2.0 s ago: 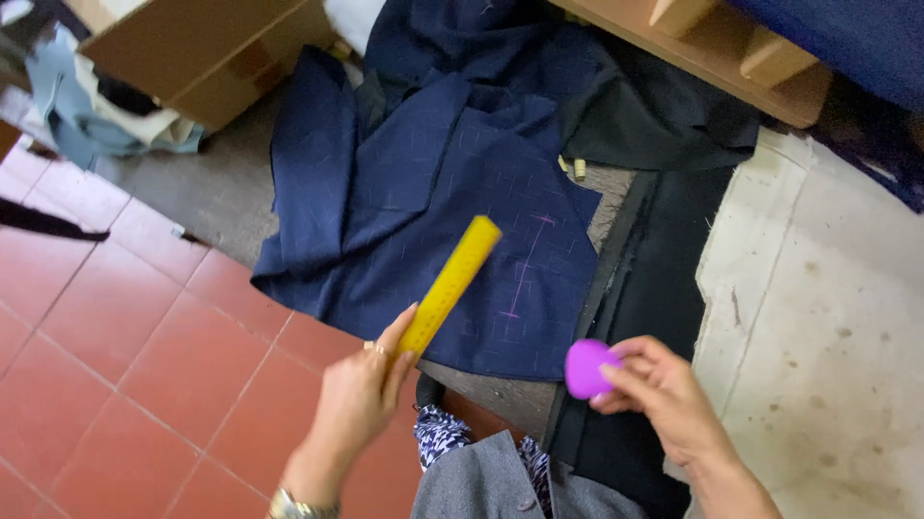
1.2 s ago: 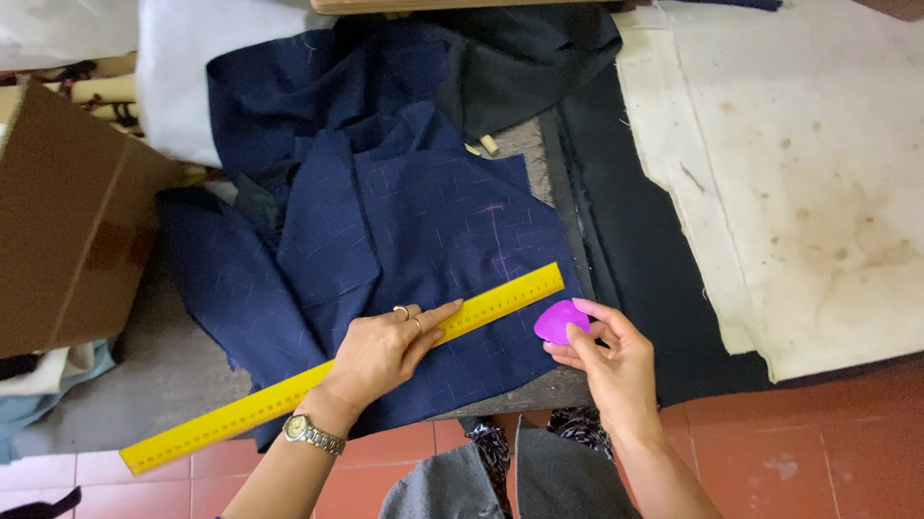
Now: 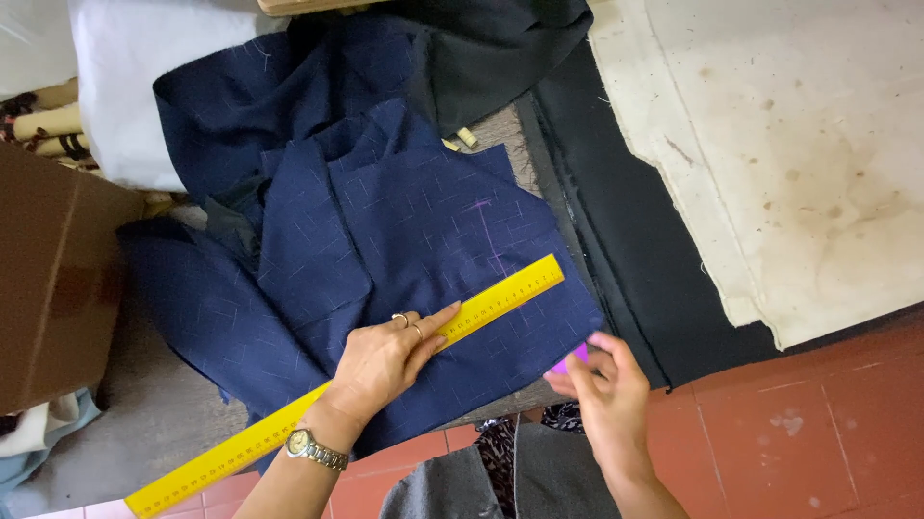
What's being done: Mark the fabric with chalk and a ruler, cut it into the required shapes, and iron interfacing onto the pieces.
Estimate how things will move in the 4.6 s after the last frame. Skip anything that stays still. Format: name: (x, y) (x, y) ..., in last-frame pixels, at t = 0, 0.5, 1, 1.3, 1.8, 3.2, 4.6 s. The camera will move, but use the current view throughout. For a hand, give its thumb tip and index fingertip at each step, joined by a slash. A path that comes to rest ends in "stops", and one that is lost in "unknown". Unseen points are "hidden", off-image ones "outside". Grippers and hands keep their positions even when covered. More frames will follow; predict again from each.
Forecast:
yellow ruler: (346, 386) (339, 392) (372, 385) (447, 417) (391, 457) (656, 230) (657, 230)
purple tailor's chalk: (572, 358) (562, 319) (588, 332) (599, 263) (577, 197) (490, 157) (514, 186)
large navy fabric panel with chalk marks: (397, 274) (398, 275) (397, 279) (397, 281) (403, 303) (403, 303) (416, 305)
left hand: (440, 340)/(455, 304) (440, 341)/(455, 306) (433, 344)/(424, 303) (494, 409)/(469, 371) (456, 430)/(419, 405) (546, 259)/(553, 256) (542, 262)/(559, 261)
right hand: (571, 356)/(585, 335) (552, 325)/(562, 303) (598, 342)/(600, 316) (606, 272)/(598, 270) (588, 199)/(581, 201) (494, 156)/(495, 151) (532, 184)/(537, 183)

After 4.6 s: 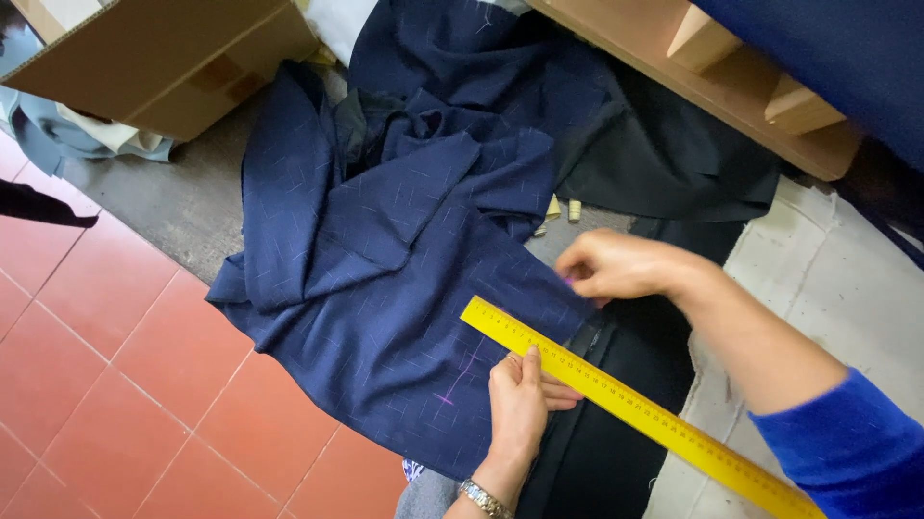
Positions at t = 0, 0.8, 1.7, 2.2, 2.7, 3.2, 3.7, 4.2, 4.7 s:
yellow ruler: (642, 415) (399, 411) (400, 420) (400, 422) (401, 423) (401, 423) (390, 414) (511, 282) (635, 295)
purple tailor's chalk: (570, 277) (612, 270) (602, 314) (635, 286) (572, 341) (573, 351) (574, 363) (695, 464) outside
large navy fabric panel with chalk marks: (411, 296) (405, 304) (405, 304) (405, 304) (405, 304) (403, 311) stops
left hand: (536, 349)/(550, 361) (442, 363)/(436, 331) (457, 362)/(451, 325) (455, 363)/(451, 326) (454, 362)/(451, 327) (454, 362)/(451, 327) (445, 360)/(441, 322) (551, 181)/(537, 182) (630, 236)/(621, 237)
right hand: (585, 288)/(589, 291) (616, 269)/(621, 268) (611, 309)/(614, 307) (642, 282)/(648, 281) (560, 337)/(571, 338) (553, 334)/(548, 313) (576, 358)/(578, 331) (654, 436)/(644, 417) outside

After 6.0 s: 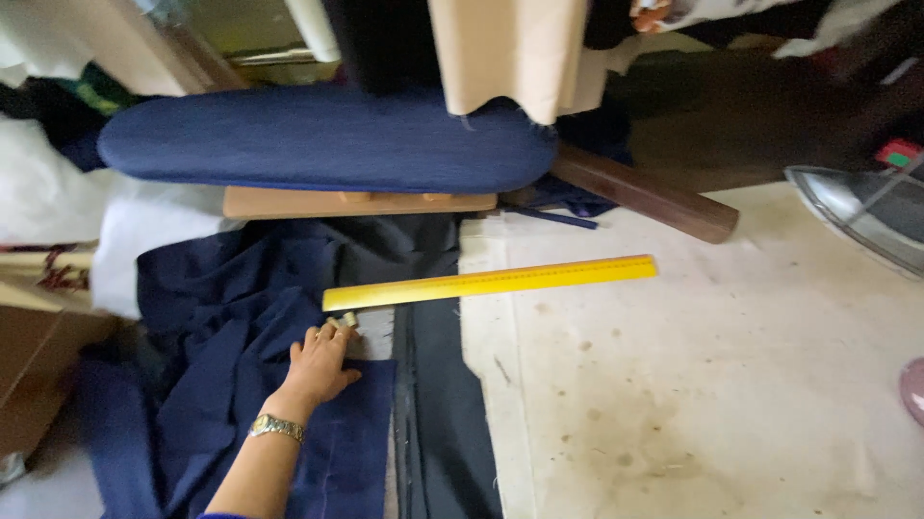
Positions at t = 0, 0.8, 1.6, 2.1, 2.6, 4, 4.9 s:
large navy fabric panel with chalk marks: (253, 432) (284, 428) outside (641, 364) (676, 282) (572, 402) (577, 451)
black interfacing piece: hidden hidden (560, 394) (560, 394) (560, 394) hidden (470, 313)
left hand: (361, 373)/(352, 340) (404, 368)/(409, 357) (485, 296)/(506, 275) (518, 462)/(539, 437) (507, 334)/(493, 308) outside/(444, 477) (453, 354)/(424, 334)
right hand: (841, 316)/(854, 300) (434, 398)/(446, 335) outside (856, 427)/(795, 398) (904, 222)/(882, 194) (873, 454)/(821, 441) (535, 317)/(522, 313)

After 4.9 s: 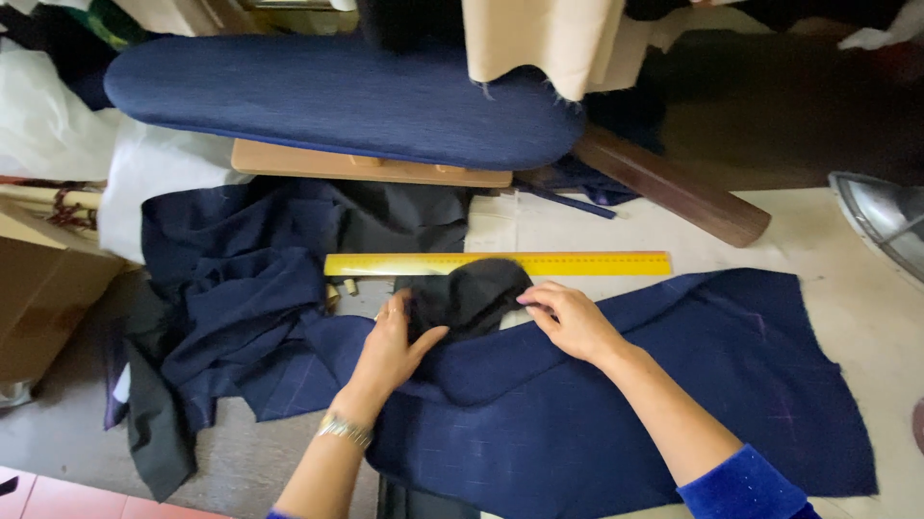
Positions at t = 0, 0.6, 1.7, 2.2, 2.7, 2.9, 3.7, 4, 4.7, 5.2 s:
black interfacing piece: (465, 296) (413, 236) (610, 380) (608, 388) (600, 380) (596, 390) (635, 399) (623, 411) (612, 364) (645, 327)
left hand: (444, 335)/(417, 311) (395, 242)/(394, 220) (565, 432)/(566, 419) (517, 369)/(537, 350) (571, 420)/(621, 403) (565, 446)/(620, 421) (542, 419)/(579, 387) (532, 384)/(543, 365) (561, 303)/(571, 319) (563, 389)/(568, 407)
right hand: (532, 307)/(519, 301) (498, 274)/(493, 233) (616, 377)/(589, 356) (663, 373)/(640, 344) (611, 412)/(569, 366) (612, 439)/(570, 388) (845, 399)/(818, 393) (840, 388)/(823, 385) (810, 344)/(791, 336) outside

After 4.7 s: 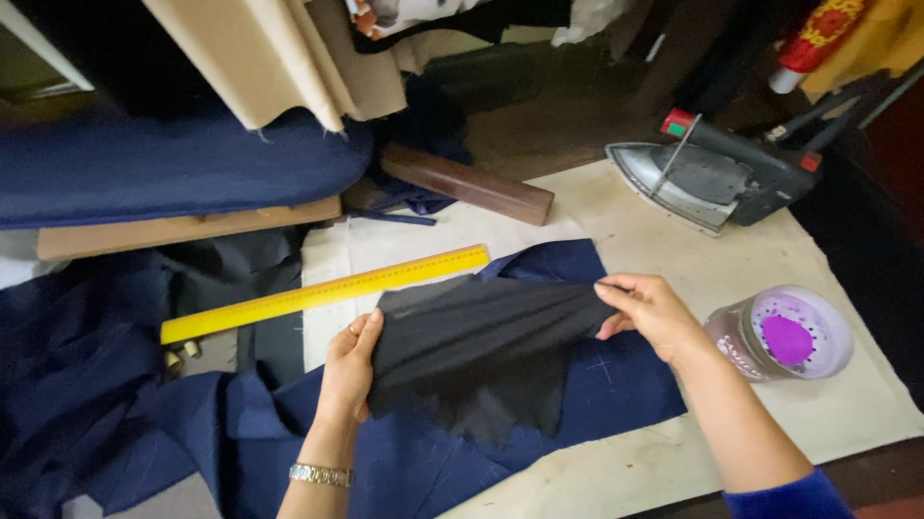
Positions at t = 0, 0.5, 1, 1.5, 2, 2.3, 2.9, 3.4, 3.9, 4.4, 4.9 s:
black interfacing piece: (484, 350) (479, 311) (506, 338) stops
dark wooden block: (468, 185) (468, 185) (468, 185) (471, 185) (482, 224) (491, 229) stops
navy fabric scrap: (422, 166) (422, 166) (422, 166) (422, 166) (422, 166) (422, 166) (401, 190) (419, 191) (459, 171) (469, 167) (457, 167)
left hand: (377, 305)/(394, 317) (337, 381)/(357, 397) (409, 475)/(411, 479) (402, 392)/(400, 374) (408, 407)/(416, 389) (403, 399)/(411, 384) (391, 387)/(397, 375) (399, 389)/(402, 376) (392, 388)/(396, 374) (403, 282)/(391, 266) (420, 182)/(429, 175)
right hand: (598, 288)/(591, 285) (661, 348)/(644, 344) (631, 393)/(619, 395) (481, 209)/(481, 167) (488, 230)/(474, 206) (429, 139)/(456, 117) (420, 168)/(405, 176) (402, 167)/(419, 141) (428, 137)/(435, 138) (452, 142)/(463, 130) (468, 175)/(467, 167)

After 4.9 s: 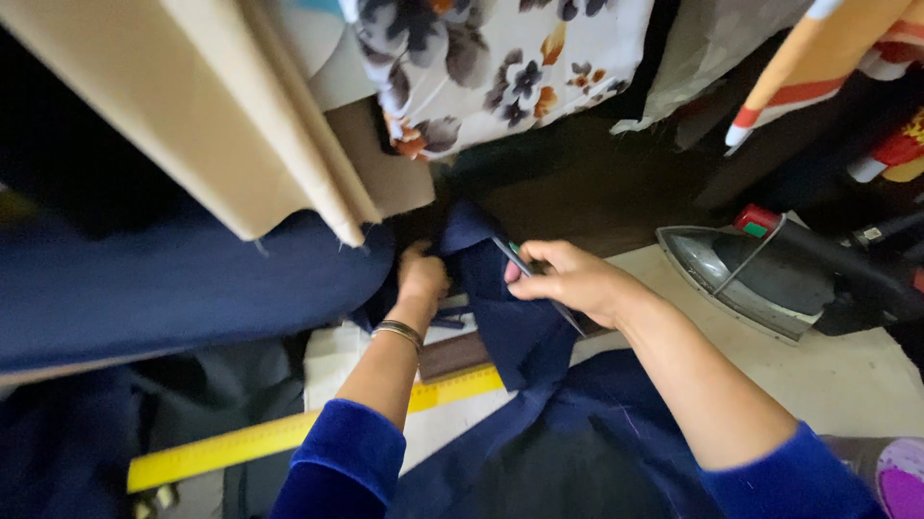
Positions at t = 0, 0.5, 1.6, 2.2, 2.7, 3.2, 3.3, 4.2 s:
green-handled tailor's scissors: (531, 277) (558, 312) (633, 339) (344, 442) outside outside outside outside
navy fabric scrap: (505, 303) (476, 288) (479, 265) (475, 279) stops
left hand: (434, 265)/(444, 255) (423, 239)/(397, 238) (530, 305)/(510, 263) (261, 426)/(324, 452) outside outside outside outside
right hand: (511, 298)/(507, 285) (577, 377)/(571, 364) (587, 420)/(598, 410) (481, 458)/(471, 404) (581, 250)/(558, 241) outside outside outside

